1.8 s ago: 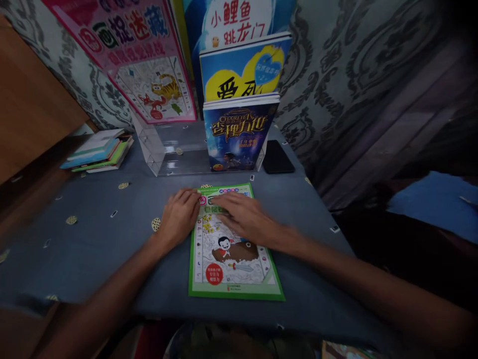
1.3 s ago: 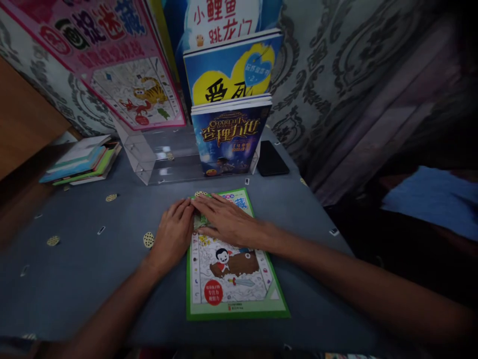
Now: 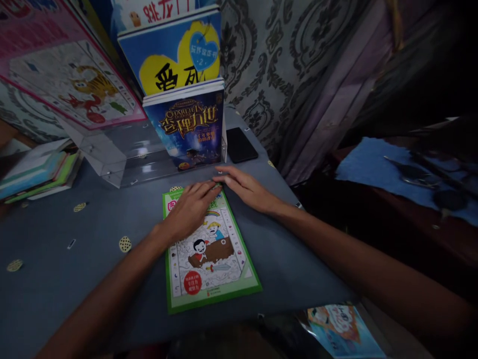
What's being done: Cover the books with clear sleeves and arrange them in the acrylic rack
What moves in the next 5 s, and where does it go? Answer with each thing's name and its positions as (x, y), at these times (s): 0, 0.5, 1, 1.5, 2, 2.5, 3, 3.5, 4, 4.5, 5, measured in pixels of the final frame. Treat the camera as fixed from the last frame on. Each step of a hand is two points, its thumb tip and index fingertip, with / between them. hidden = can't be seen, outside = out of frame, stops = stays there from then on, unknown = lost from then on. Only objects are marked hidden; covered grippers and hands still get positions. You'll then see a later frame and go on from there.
green children's picture book: (205, 242) (205, 243) (205, 242) (203, 239) (203, 234) (193, 218) (193, 220) (192, 222) (189, 223) (183, 227) (152, 232)
left hand: (207, 201)/(223, 188) (208, 206)/(228, 198) (210, 211)/(230, 208) (217, 227)/(235, 221) (249, 294)/(244, 238) (230, 266)/(232, 224) (226, 270)/(237, 254) (225, 299)/(233, 269) (197, 313)/(209, 279) (151, 300)/(160, 279) (167, 233)/(167, 226)
right hand: (223, 178)/(211, 170) (221, 184)/(209, 177) (222, 188)/(207, 183) (222, 197)/(208, 185) (220, 200)/(206, 187) (209, 195)/(199, 184) (211, 220)/(199, 198) (225, 255)/(208, 225) (227, 265)/(207, 230) (223, 283)/(203, 248) (181, 287)/(167, 284)

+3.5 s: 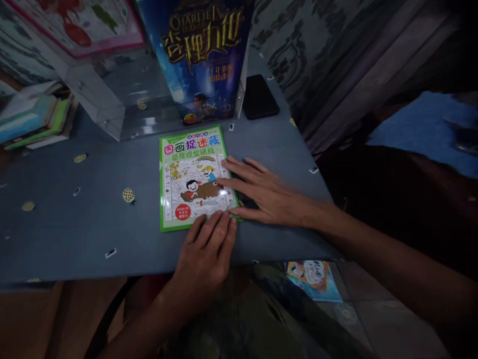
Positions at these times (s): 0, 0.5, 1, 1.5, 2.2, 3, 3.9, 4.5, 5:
green children's picture book: (197, 177) (194, 177) (187, 181) (155, 183) (154, 180) (155, 180) (165, 177) (162, 176) (161, 177)
left hand: (225, 245)/(236, 222) (198, 254)/(211, 228) (155, 241)/(163, 225) (170, 186)/(170, 180) (195, 165)/(193, 167) (196, 166)/(194, 165) (154, 173)/(150, 164) (175, 220)/(182, 204) (175, 222)/(183, 206)
right hand: (229, 210)/(214, 182) (230, 219)/(212, 185) (224, 234)/(207, 202) (184, 232)/(170, 229) (218, 141)/(204, 132) (211, 155)/(198, 152) (188, 151)/(180, 140) (189, 159)/(180, 146) (179, 210)/(178, 170)

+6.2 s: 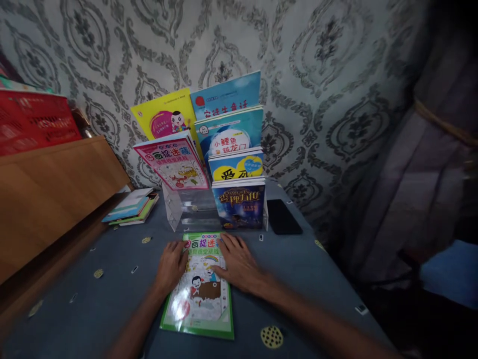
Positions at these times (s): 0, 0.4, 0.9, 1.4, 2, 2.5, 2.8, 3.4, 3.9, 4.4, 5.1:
green children's picture book: (200, 279) (199, 277) (193, 269) (182, 241) (178, 218) (177, 200) (173, 189) (168, 155) (166, 156) (173, 159) (178, 166)
left hand: (186, 250)/(190, 244) (182, 247)/(181, 240) (169, 245)/(176, 236) (156, 238)/(160, 227) (163, 221)/(164, 217) (159, 203)/(160, 197) (155, 195)/(156, 189) (145, 166)/(146, 157) (145, 167)/(146, 158) unknown
right hand: (213, 267)/(216, 242) (213, 267)/(216, 241) (209, 256)/(209, 253) (203, 248)/(202, 251) (202, 223)/(199, 229) (199, 203)/(198, 211) (197, 193)/(195, 197) (191, 158)/(192, 161) (187, 155)/(190, 159) (194, 155)/(191, 152) (195, 152)/(191, 142)

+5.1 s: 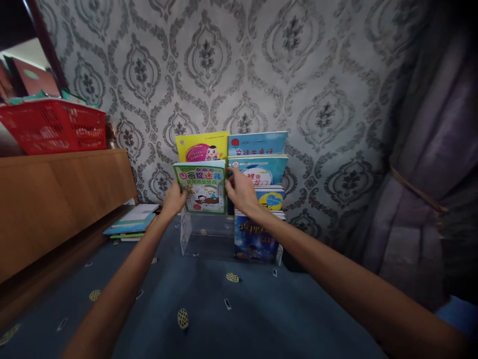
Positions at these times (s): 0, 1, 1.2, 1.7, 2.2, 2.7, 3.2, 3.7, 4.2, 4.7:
left hand: (183, 190)/(183, 184) (184, 179)/(186, 185) (184, 182)/(183, 179) (188, 183)/(192, 172) (187, 191)/(190, 181) (180, 200)/(185, 187) (157, 221)/(158, 214) (148, 222)/(143, 216) (146, 228)/(140, 221) (148, 224)/(143, 218)
right hand: (227, 180)/(223, 171) (220, 170)/(217, 173) (220, 173)/(218, 178) (218, 176)/(219, 181) (217, 182)/(215, 187) (216, 192)/(215, 196) (213, 239)/(208, 240) (208, 293)/(199, 293) stops

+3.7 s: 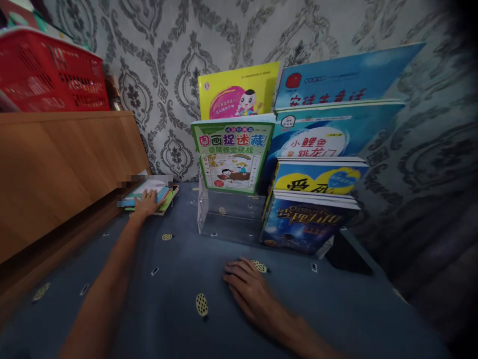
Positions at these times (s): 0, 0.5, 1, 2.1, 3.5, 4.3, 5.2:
white booklet: (151, 186) (151, 190) (151, 190) (150, 209) (179, 291) (301, 351) (329, 345)
left hand: (161, 197)/(157, 190) (160, 204)/(154, 196) (161, 200)/(157, 193) (156, 217)/(159, 217) (184, 265)/(184, 244) (273, 323)/(287, 305) (304, 304)/(311, 293)
right hand: (231, 284)/(220, 282) (232, 284)/(221, 284) (232, 284)/(221, 283) (231, 287)/(222, 284) (229, 285)/(222, 286) outside outside

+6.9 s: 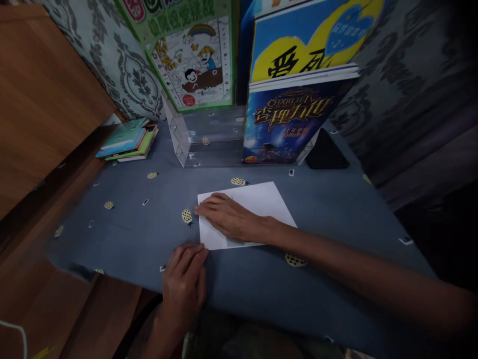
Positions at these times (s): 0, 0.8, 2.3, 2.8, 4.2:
white booklet: (243, 215) (243, 217) (250, 218) (251, 222) (243, 217)
left hand: (197, 261)/(212, 251) (201, 210)/(207, 202) (281, 214)/(285, 199) (292, 258)/(305, 241) (222, 207)/(211, 196)
right hand: (206, 218)/(192, 218) (211, 203)/(194, 197) (286, 186)/(269, 182) (284, 188)/(268, 185) (284, 187)/(268, 170)

